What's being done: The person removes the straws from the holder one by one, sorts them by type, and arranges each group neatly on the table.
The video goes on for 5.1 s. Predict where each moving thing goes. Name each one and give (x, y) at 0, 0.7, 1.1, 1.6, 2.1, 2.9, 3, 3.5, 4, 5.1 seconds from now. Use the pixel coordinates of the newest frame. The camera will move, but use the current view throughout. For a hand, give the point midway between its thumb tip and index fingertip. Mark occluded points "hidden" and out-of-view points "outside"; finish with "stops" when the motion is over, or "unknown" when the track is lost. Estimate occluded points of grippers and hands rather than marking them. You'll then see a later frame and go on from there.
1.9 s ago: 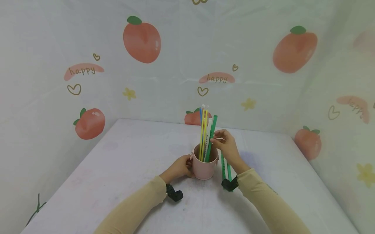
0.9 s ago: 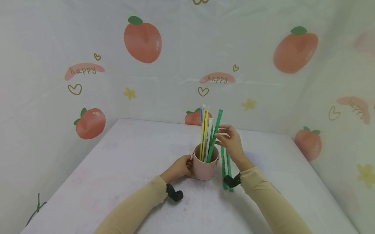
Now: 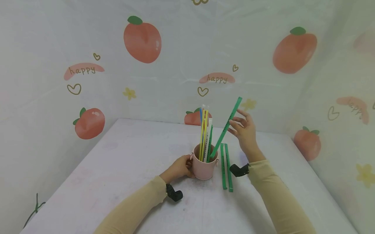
green wrapped straw: (226, 127) (240, 126) (242, 134) (241, 147) (240, 156) (236, 166) stops
right hand: (233, 115) (246, 114) (248, 123) (244, 135) (241, 144) (234, 155) (233, 155) stops

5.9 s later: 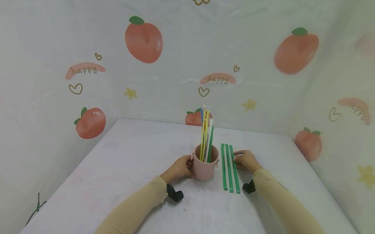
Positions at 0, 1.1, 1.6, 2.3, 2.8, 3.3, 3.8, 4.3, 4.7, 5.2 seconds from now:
green wrapped straw: (211, 144) (211, 144) (211, 144) (211, 144) (211, 144) (211, 144) (213, 143) (215, 141) (218, 139) (223, 134)
right hand: (234, 159) (233, 158) (228, 141) (213, 138) (210, 140) (210, 141) (213, 138) (216, 135) (220, 132) (226, 126)

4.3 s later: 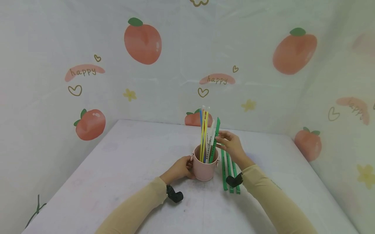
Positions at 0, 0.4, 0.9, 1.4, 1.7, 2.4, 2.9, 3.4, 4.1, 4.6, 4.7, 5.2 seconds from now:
green wrapped straw: (214, 142) (217, 139) (222, 135) (233, 129) (238, 129) (240, 145) (241, 157) (241, 164) (240, 169) stops
right hand: (215, 136) (219, 132) (226, 127) (239, 119) (243, 118) (243, 130) (240, 142) (239, 151) (238, 156) stops

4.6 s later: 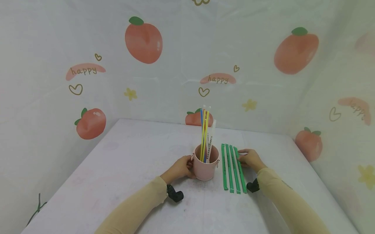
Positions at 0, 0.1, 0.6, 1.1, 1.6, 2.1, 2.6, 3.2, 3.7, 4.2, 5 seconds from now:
right hand: (238, 157) (238, 156) (238, 157) (238, 157) (238, 158) (239, 158) (239, 159) (239, 159) (239, 155) (232, 137) (217, 134)

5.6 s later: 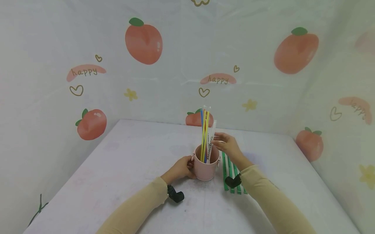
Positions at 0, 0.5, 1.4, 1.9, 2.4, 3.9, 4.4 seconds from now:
white paper-wrapped straw: (212, 142) (212, 142) (215, 140) (218, 135) (221, 133) (232, 126) (242, 125)
right hand: (212, 138) (211, 140) (215, 135) (219, 128) (221, 127) (237, 117) (246, 115)

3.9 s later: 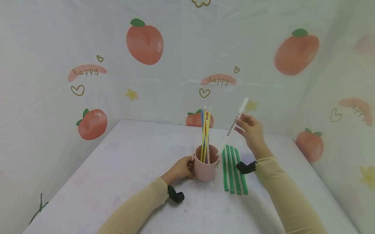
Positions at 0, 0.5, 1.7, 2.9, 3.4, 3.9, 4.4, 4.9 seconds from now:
white paper-wrapped straw: (233, 126) (242, 125) (248, 150) (247, 170) (247, 173) stops
right hand: (237, 117) (246, 116) (250, 137) (245, 157) (243, 160) stops

